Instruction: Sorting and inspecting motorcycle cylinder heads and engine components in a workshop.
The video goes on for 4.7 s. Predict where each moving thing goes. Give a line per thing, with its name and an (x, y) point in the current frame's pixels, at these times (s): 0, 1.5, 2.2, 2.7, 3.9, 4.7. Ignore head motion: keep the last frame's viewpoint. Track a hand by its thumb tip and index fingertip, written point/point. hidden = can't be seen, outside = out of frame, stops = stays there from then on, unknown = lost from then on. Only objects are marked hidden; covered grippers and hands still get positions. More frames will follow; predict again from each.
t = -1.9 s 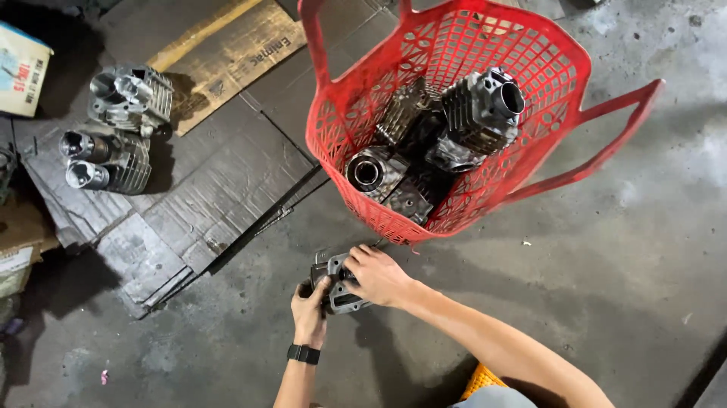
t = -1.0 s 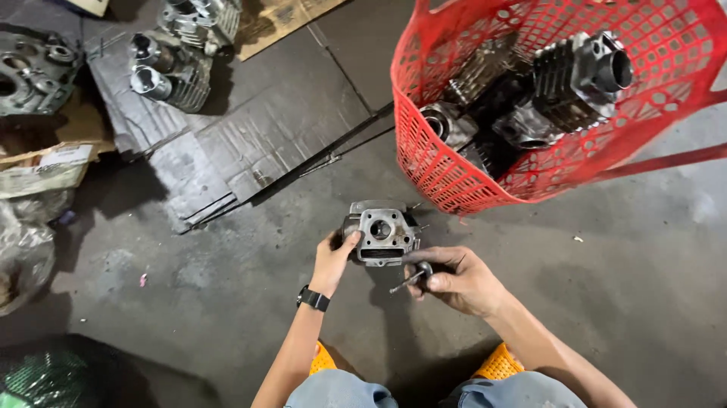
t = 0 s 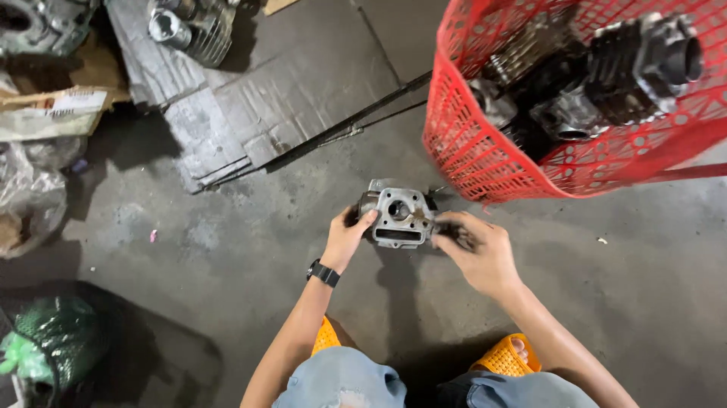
silver cylinder head with studs: (398, 215) (405, 215) (407, 217) (400, 213) (331, 206) (317, 210)
engine valve: (454, 232) hidden hidden hidden (419, 229) hidden
red plastic basket: (574, 91) (574, 91) (574, 91) (574, 91) (574, 91) (592, 69)
left hand: (373, 214)/(371, 210) (406, 227)/(399, 207) (400, 217)/(399, 198) (399, 238)/(396, 223) (345, 240)/(314, 177) (533, 211)/(577, 186)
right hand: (432, 253)/(430, 231) (432, 219)/(435, 210) (433, 219)/(436, 210) (433, 218)/(435, 210) (409, 229)/(415, 221) outside

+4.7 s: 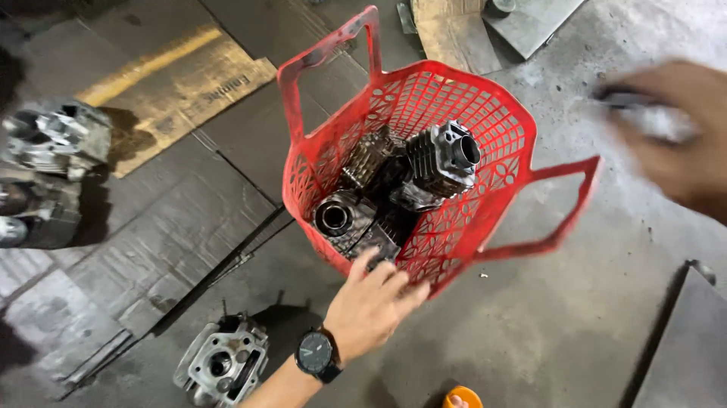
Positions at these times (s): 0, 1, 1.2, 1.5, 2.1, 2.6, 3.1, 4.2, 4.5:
red plastic basket: (407, 179) (416, 179) (415, 171) (419, 169) (409, 174) (406, 180) (403, 174) (402, 239) (402, 239)
black finned cylinder barrel: (443, 156) (581, 41) (561, 109) (491, 218) hidden hidden hidden hidden (487, 216)
bright silver finned cylinder head: (416, 195) (416, 195) (416, 195) (416, 195) (416, 195) (416, 189) (410, 182) (393, 382) (342, 390)
left hand: (404, 310)/(425, 282) (393, 343)/(418, 307) (418, 346)/(420, 304) (458, 349)/(439, 293) (453, 342)/(455, 293) (444, 347)/(446, 319) (446, 347)/(458, 307) (233, 341)/(217, 307) (243, 351)/(236, 332)
right hand: (561, 116)/(544, 85) (598, 55)/(610, 17) (587, 122)/(592, 110) (498, 207)/(510, 209) (566, 51)/(582, 47) (426, 147)/(445, 145) (412, 173)/(441, 163) (422, 398)/(391, 306) (343, 376)/(338, 357)

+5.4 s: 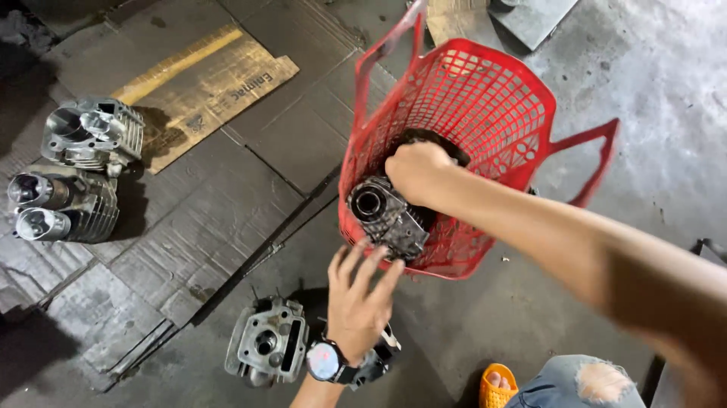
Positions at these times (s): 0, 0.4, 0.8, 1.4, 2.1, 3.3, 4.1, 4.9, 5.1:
red plastic basket: (446, 159) (421, 153) (438, 166) (459, 176) (468, 160) (444, 173) (432, 172) stops
black finned cylinder barrel: (514, 197) (514, 197) (514, 197) (514, 197) (514, 197) (651, 91) (376, 198) stops
dark gray finned cylinder head: (376, 204) (406, 199) (397, 173) (697, 293) (432, 334) (432, 334) (432, 334) (445, 311) (463, 278)
left hand: (386, 290)/(399, 260) (387, 279)/(404, 248) (388, 290)/(405, 262) (372, 282)/(394, 245) (472, 316)/(466, 252) (472, 358)/(493, 307) (443, 331)/(452, 304) (466, 373)/(449, 360) (478, 316)/(455, 334)
right hand: (405, 184)/(407, 183) (393, 183)/(393, 172) (416, 153)/(426, 123) (703, 273)/(694, 249) (518, 222)/(522, 224) (637, 80)/(644, 73) (438, 117)/(434, 91) (439, 320)/(431, 284) (467, 282)/(473, 271)

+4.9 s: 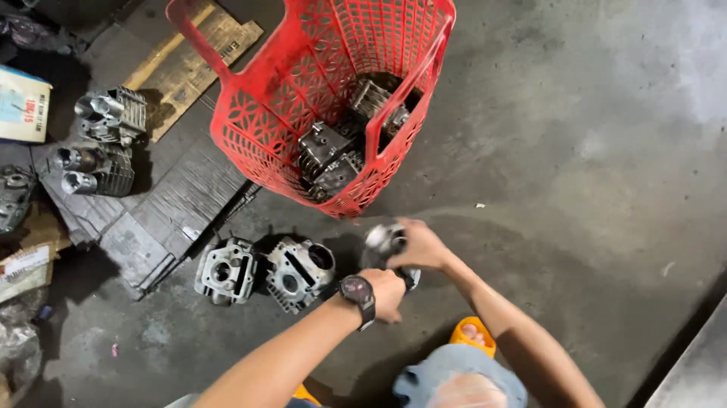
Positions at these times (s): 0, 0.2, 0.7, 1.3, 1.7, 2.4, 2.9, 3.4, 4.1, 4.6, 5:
engine valve: hidden hidden hidden hidden hidden hidden (483, 226) (441, 236) hidden hidden hidden
dark gray finned cylinder head: (392, 255) (422, 224) (429, 231) (425, 229) (425, 230) (441, 233) (432, 232) stops
left hand: (398, 312)/(386, 299) (425, 261)/(405, 278) (406, 229)/(398, 225) (407, 229)/(405, 225) (410, 230)/(406, 227) (431, 235)/(413, 222) (410, 228)/(404, 223) (410, 227)/(406, 223) (407, 216)/(391, 208) (414, 239)/(405, 233) (414, 239)/(408, 236)
right hand: (390, 264)/(388, 230) (429, 229)/(447, 220) (471, 243)/(485, 228) (423, 236)/(430, 223) (425, 236)/(432, 224) (449, 240)/(458, 228) (481, 230)/(484, 221) (431, 235)/(434, 220) (462, 259)/(465, 256) (450, 238)/(455, 224) (432, 245)/(437, 228)

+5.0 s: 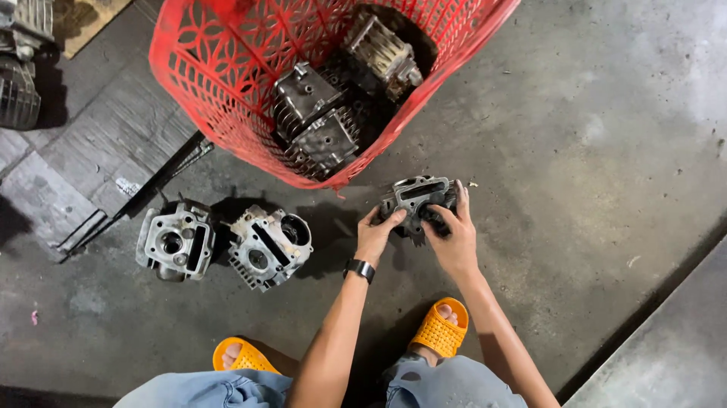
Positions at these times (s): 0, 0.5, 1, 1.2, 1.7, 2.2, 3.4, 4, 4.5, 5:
bright silver finned cylinder head: (269, 246) (269, 246) (269, 246) (269, 246) (269, 246) (269, 246) (272, 250) (271, 249) (320, 247) (308, 234)
dark gray finned cylinder head: (421, 205) (421, 207) (420, 207) (423, 208) (426, 200) (432, 203) (416, 197) (467, 176) stops
left hand: (400, 214)/(392, 207) (410, 217)/(400, 205) (411, 217)/(400, 204) (411, 218)/(398, 202) (415, 206)/(403, 192) (416, 203)/(400, 184) (236, 277)/(231, 261) (252, 274)/(237, 259) (302, 225)/(306, 204) (276, 236)/(273, 221)
right hand: (423, 224)/(430, 206) (426, 220)/(433, 207) (423, 218)/(432, 208) (432, 219)/(439, 207) (441, 231)/(429, 214) (470, 219)/(467, 212) (415, 231)/(432, 162) (275, 242)/(275, 206) (334, 258)/(345, 242) (328, 240)/(345, 238)

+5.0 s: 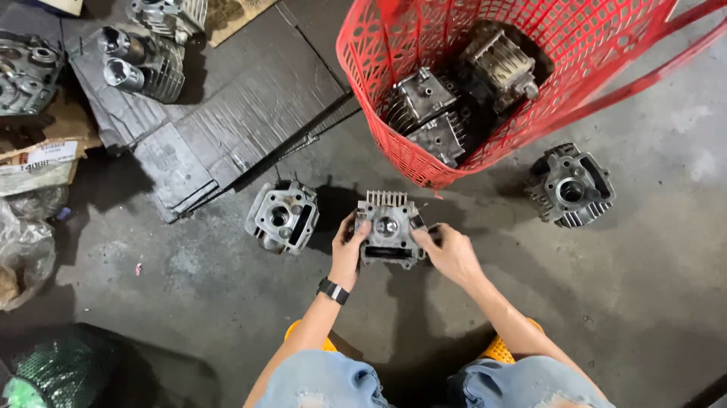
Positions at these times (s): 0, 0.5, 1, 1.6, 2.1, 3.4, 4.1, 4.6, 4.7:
engine valve: hidden hidden hidden (412, 235) (400, 218) hidden hidden (423, 258) (425, 258)
bright silver finned cylinder head: (387, 229) (386, 234) (389, 235) (390, 235) (392, 237) (414, 250) stops
left hand: (365, 224)/(360, 211) (370, 237)/(361, 218) (375, 239)/(363, 220) (370, 234)/(361, 217) (373, 238)/(362, 220) (379, 239)/(356, 221) (397, 252)/(385, 232) stops
right hand: (417, 235)/(430, 237) (390, 243)/(393, 226) (393, 243)/(399, 230) (403, 242)/(413, 226) (394, 228)/(396, 209) (438, 249)/(438, 228) (440, 256)/(449, 235) (417, 266)/(421, 249) (420, 266)/(423, 250)

